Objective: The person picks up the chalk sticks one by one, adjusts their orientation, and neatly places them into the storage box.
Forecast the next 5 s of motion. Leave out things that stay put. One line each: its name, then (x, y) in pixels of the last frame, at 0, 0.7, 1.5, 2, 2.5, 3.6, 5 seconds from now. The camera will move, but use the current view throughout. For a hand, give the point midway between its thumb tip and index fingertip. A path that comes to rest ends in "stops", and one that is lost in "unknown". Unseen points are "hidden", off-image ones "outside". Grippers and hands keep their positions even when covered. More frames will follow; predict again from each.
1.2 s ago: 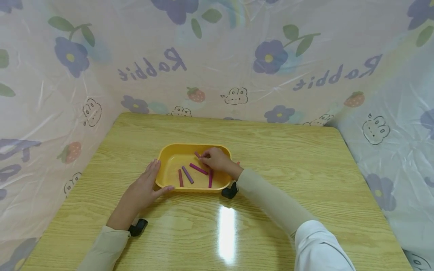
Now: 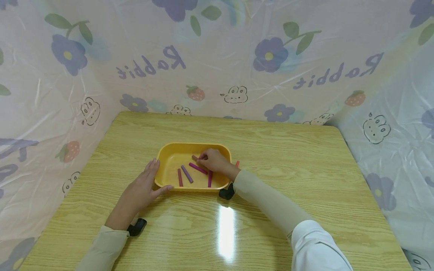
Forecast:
coral red chalk stick: (237, 164) (237, 164) (237, 164) (237, 164) (237, 164) (237, 164) (239, 175)
right hand: (199, 163) (199, 163) (199, 162) (198, 156) (207, 150) (240, 155) (240, 176)

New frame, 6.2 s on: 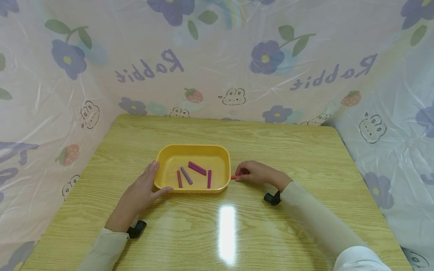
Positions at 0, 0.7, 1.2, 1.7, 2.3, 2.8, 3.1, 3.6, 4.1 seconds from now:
coral red chalk stick: (239, 177) (243, 170) (243, 168) (244, 163) (243, 153) (235, 150) (229, 151) (221, 151) (216, 151)
right hand: (239, 180) (243, 171) (244, 167) (244, 160) (245, 151) (235, 150) (230, 150) (223, 150) (217, 149)

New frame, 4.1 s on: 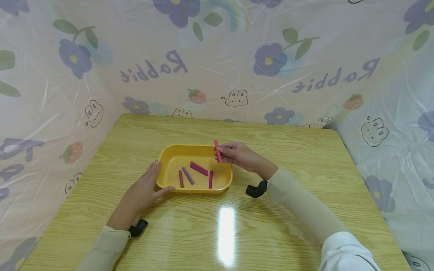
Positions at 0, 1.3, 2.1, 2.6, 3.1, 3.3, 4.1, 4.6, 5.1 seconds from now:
coral red chalk stick: (218, 151) (208, 160) (206, 162) (206, 162) (205, 162) stops
right hand: (219, 150) (206, 159) (205, 161) (205, 161) (205, 162) (205, 163) (205, 163) (208, 156) (235, 144)

